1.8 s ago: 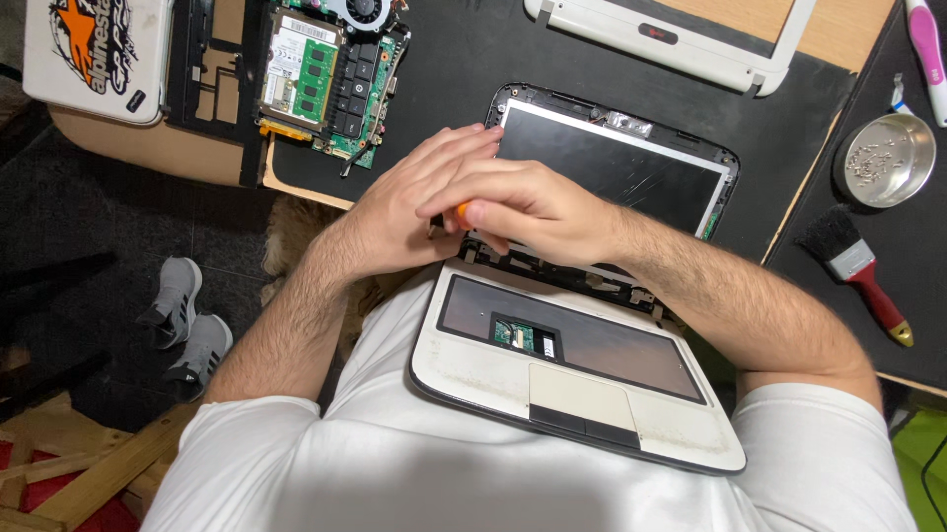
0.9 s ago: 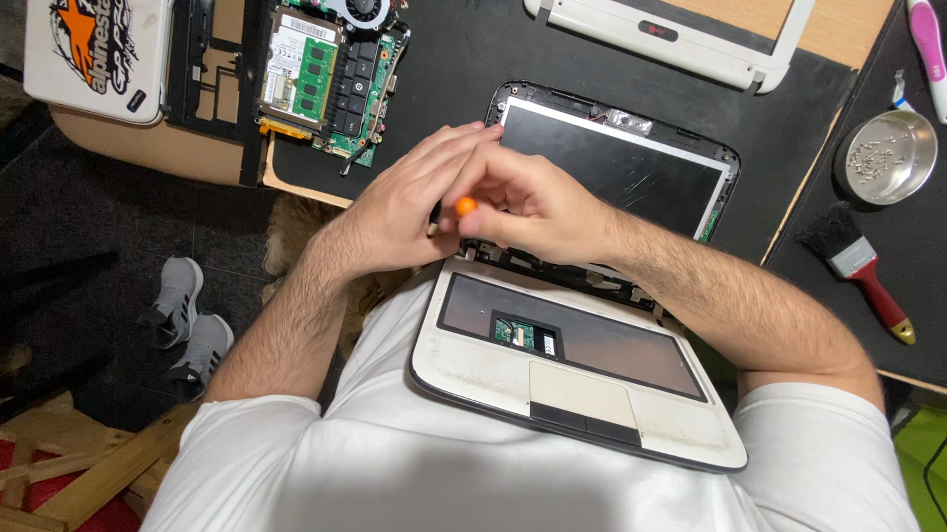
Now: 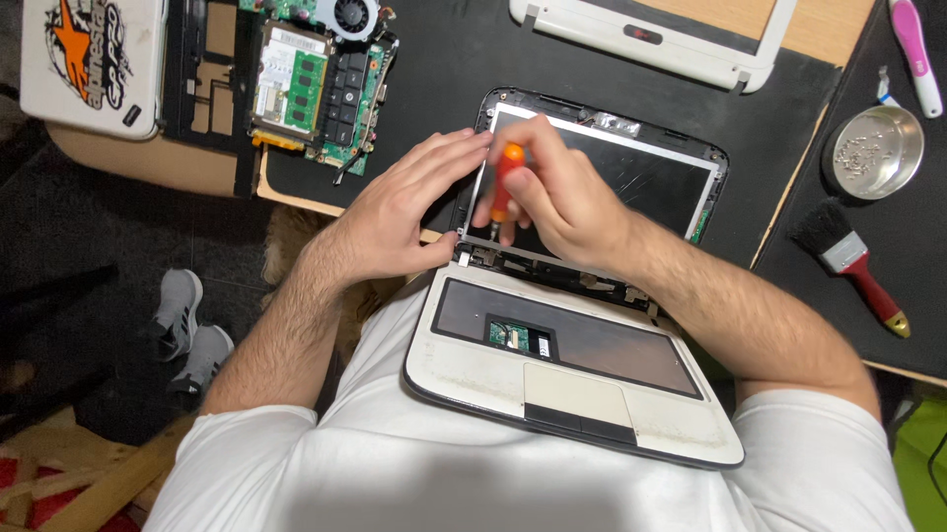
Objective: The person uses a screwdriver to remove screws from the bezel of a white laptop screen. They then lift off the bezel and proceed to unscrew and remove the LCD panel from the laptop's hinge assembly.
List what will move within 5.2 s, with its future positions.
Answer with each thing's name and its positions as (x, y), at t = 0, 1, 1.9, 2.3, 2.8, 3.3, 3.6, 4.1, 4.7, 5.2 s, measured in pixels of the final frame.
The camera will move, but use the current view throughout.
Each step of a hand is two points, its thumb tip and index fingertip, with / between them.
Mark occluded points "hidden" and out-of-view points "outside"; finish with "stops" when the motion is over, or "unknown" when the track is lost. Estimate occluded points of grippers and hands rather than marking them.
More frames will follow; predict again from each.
orange-red screwdriver: (505, 186) outside (515, 56) (515, 64) (491, 89) (480, 98) (488, 93) (498, 81) (495, 77) (506, 77)
left hand: (454, 235)/(489, 156) (443, 189)/(475, 157) (458, 177)/(482, 144) (459, 177)/(485, 141) (468, 178)/(487, 144) (461, 176)/(485, 144) (460, 175)/(488, 140) (460, 176)/(488, 141) (469, 176)/(491, 145) (460, 175)/(489, 142)
right hand: (513, 171)/(488, 160) outside (496, 93)/(510, 15) (500, 97)/(511, 10) (484, 91)/(458, 51) (473, 91)/(455, 83) (485, 82)/(475, 85) (497, 65)/(497, 60) (508, 52)/(469, 34) (495, 63)/(503, 56)

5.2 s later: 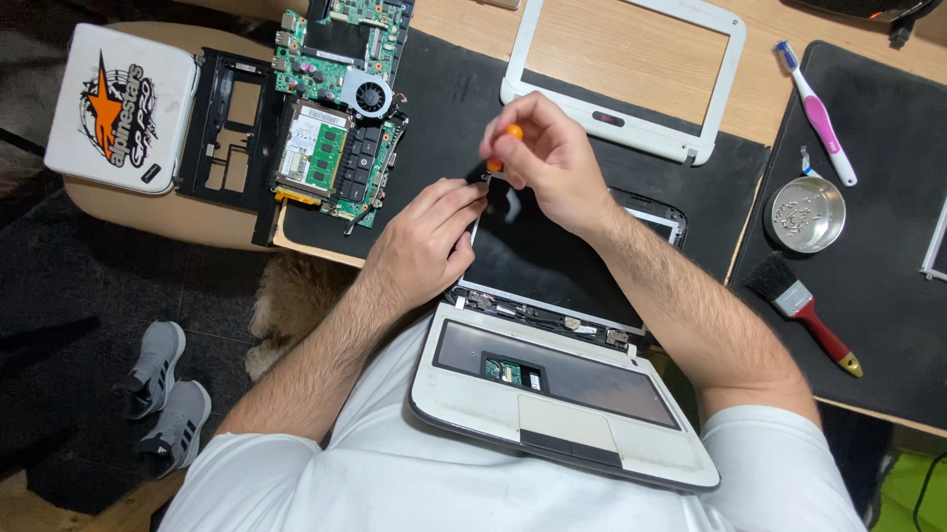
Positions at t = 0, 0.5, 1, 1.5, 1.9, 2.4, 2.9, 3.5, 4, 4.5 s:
orange-red screwdriver: (503, 149) (495, 150) (498, 147) (517, 133) (727, 195) (908, 242) (738, 321) (706, 333) (691, 337) (688, 343)
right hand: (495, 138)/(501, 133) (511, 129)/(472, 124) (506, 128)/(487, 130) (546, 106)/(506, 104) (728, 195)/(735, 179) (879, 216)/(890, 229) (687, 315)/(740, 298) (663, 322)/(705, 308) (708, 354)/(727, 318) (703, 361)/(701, 347)

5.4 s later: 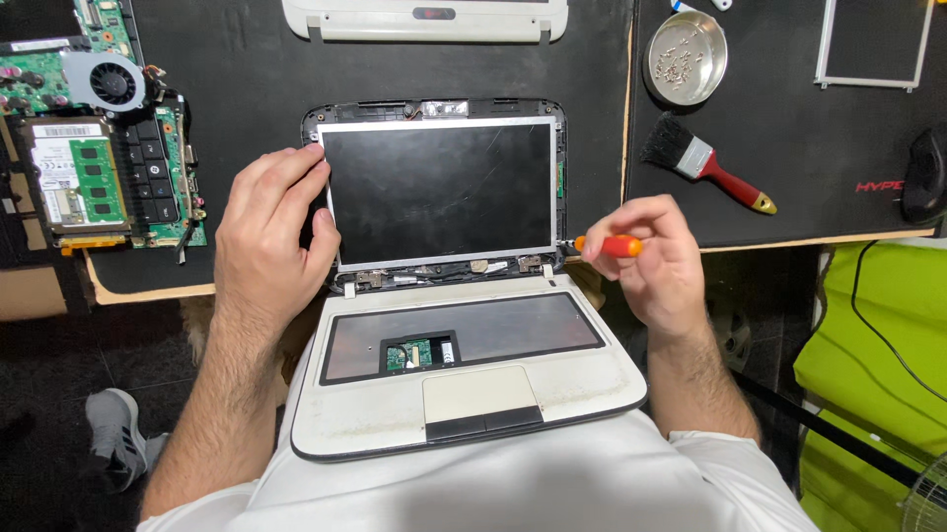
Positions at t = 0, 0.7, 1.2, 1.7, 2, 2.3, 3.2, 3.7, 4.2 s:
orange-red screwdriver: (605, 245) (608, 246) (603, 240) (614, 225) (640, 216) (731, 134) (675, 122) (628, 119) (644, 109)
left hand: (321, 202)/(326, 168) (321, 204)/(328, 168) (321, 202)/(328, 167) (322, 202)/(329, 169) (322, 203)/(329, 168) (318, 205)/(329, 169) (313, 188)/(325, 142) (349, 149)/(347, 129) (342, 134)/(344, 130)
right hand: (652, 245)/(616, 221) (639, 254)/(617, 214) (627, 245)/(601, 227) (656, 224)/(616, 200) (705, 213)/(664, 188) (730, 121)/(759, 119) (644, 120)/(646, 120) (603, 120)/(597, 128) (620, 120)/(608, 121)

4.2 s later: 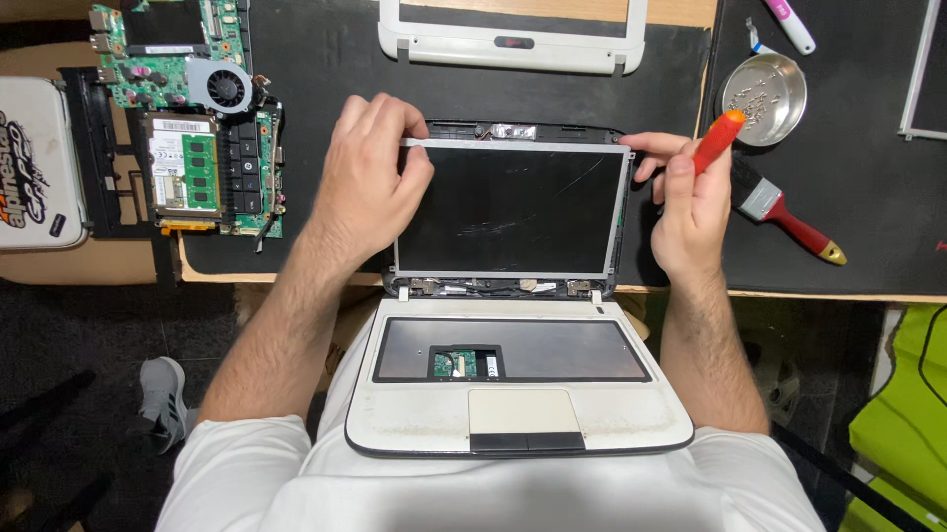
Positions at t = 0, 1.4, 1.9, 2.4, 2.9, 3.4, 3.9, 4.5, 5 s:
orange-red screwdriver: (712, 145) (759, 216) (763, 237) (733, 299) (709, 298) (682, 255) (610, 236) (604, 238) (604, 245)
silver-framed LCD panel: (512, 210) (513, 228) (514, 238) (508, 307) (505, 315) stops
left hand: (412, 146)/(415, 142) (389, 243)/(380, 221) (387, 251)/(383, 238) (392, 301)/(391, 312) (389, 315)/(403, 311) (484, 264)/(490, 256) (524, 261)/(520, 267) stops
right hand: (686, 154)/(672, 153) (644, 221)/(719, 226) (646, 233)/(724, 243) (642, 331)/(712, 317) (633, 347)/(697, 334) (670, 266)/(652, 290) (573, 264)/(597, 228) (566, 262)/(601, 220) (568, 267)/(604, 231)

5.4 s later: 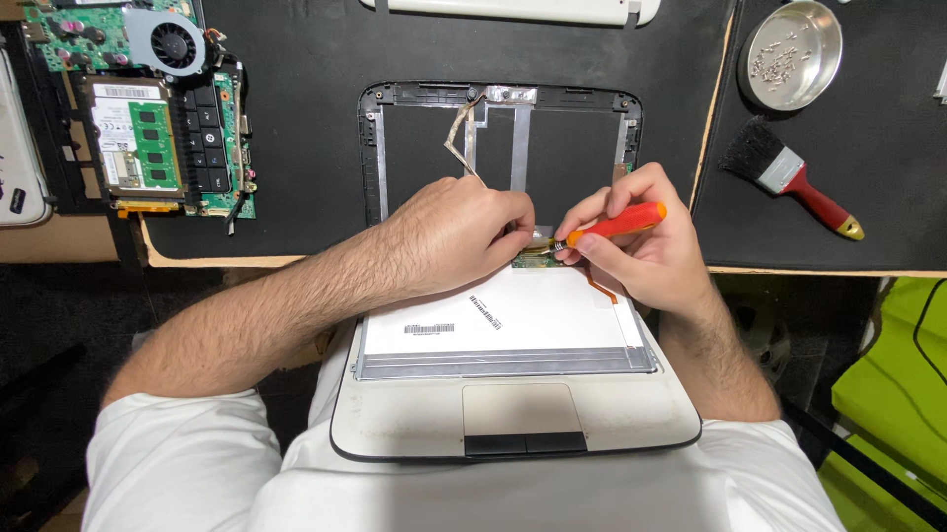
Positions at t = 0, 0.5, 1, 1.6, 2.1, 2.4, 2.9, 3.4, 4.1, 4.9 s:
orange-red screwdriver: (611, 226) (694, 153) (659, 162) stops
silver-framed LCD panel: (505, 310) (505, 310) (506, 308) (559, 175) (942, 55) outside outside outside outside outside
left hand: (520, 229)/(517, 236) (359, 246)/(399, 242) (378, 275)/(394, 266) (395, 183)/(420, 176) (398, 137)/(407, 148) (393, 146)/(398, 158) stops
right hand: (576, 244)/(610, 211) (672, 162)/(725, 96) (618, 285)/(609, 270) (672, 211)/(677, 184) outside outside (937, 114)/(923, 141) (918, 104)/(894, 174) (855, 100)/(873, 82) (856, 88)/(867, 63)

